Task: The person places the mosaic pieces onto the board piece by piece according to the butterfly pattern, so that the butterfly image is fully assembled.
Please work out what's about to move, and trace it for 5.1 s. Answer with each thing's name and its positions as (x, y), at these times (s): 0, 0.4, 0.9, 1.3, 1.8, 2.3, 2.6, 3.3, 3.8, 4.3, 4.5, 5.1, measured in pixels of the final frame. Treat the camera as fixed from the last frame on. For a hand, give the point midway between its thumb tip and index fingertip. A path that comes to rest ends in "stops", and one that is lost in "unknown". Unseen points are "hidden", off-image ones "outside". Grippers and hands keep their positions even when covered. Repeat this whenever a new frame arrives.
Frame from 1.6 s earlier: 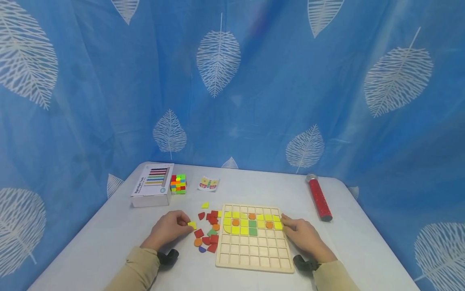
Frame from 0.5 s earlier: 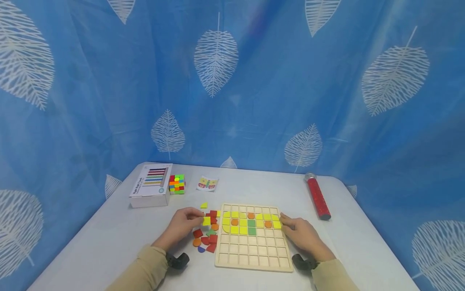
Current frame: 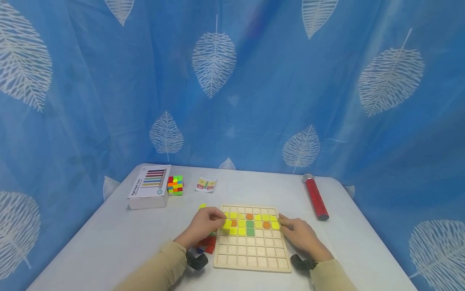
yellow square tile: (227, 224) (248, 226) (259, 230) stops
yellow square tile: (217, 214) (217, 214) (217, 214) (217, 214) (217, 214) (216, 214) (216, 214) (215, 214) (214, 213) (236, 218) (254, 223) (269, 232)
left hand: (227, 222) (249, 224) (259, 228) (259, 231) (259, 232) (230, 214) (214, 215) (217, 217) (216, 212) (238, 216) (254, 222) (270, 229)

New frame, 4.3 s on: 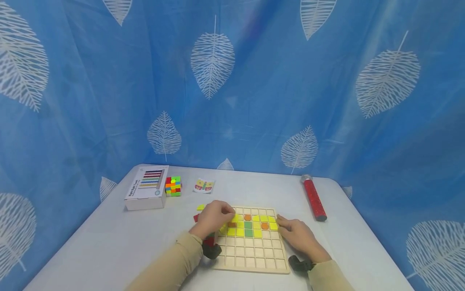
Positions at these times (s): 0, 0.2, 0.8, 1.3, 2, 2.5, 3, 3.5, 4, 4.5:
yellow square tile: (234, 218) (252, 224) (267, 233) stops
left hand: (236, 217) (252, 222) (267, 230) (267, 231) (204, 210) (201, 210) (202, 210) (204, 209) (200, 208) (210, 206)

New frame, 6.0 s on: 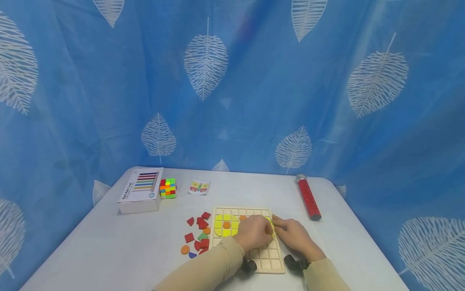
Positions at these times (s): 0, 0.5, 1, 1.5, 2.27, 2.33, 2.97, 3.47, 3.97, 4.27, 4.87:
red quarter-circle tile: (190, 221) (190, 221) (190, 221) (190, 221) (191, 220) (191, 220) (205, 225) (215, 239) stops
left hand: (272, 238) (273, 238) (271, 234) (199, 215) (194, 224) (193, 223) (206, 228) (217, 239) (218, 244) (219, 246) (194, 216)

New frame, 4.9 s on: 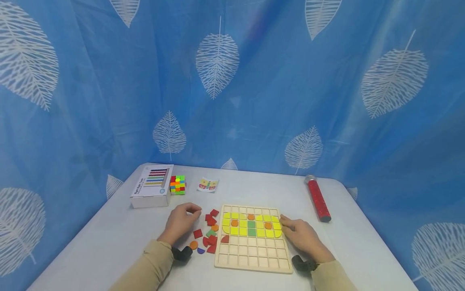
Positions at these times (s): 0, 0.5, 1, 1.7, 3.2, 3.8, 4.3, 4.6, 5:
red square tile: (211, 221) (211, 221) (211, 221) (211, 221) (211, 218) (232, 237) stops
left hand: (203, 213) (208, 219) (206, 218) (201, 214) (213, 222) (234, 239) (236, 246) (236, 244) (226, 225)

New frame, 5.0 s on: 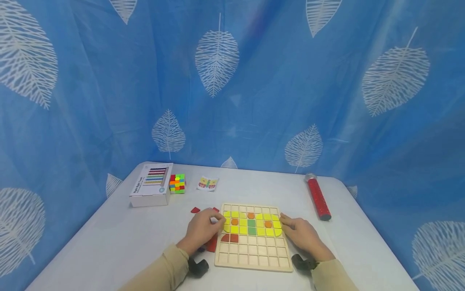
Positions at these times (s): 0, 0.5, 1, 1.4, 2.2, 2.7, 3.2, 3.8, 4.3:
red square tile: (216, 210) (216, 211) (214, 210) (223, 211) (244, 241) stops
left hand: (226, 224) (217, 215) (216, 215) (225, 215) (245, 246) (243, 244) (212, 218) (213, 234) (211, 228)

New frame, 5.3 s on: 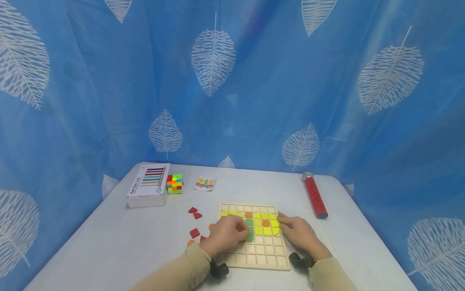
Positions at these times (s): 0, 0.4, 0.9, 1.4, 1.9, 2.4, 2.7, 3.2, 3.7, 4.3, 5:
red square tile: (210, 239) (210, 239) (210, 239) (210, 239) (210, 239) (208, 238) (204, 230) (215, 227) (247, 237) (259, 237) (260, 240)
left hand: (248, 236) (250, 238) (242, 230) (188, 212) (195, 218) (211, 241) (207, 233) (216, 228) (248, 236) (261, 236) (251, 233)

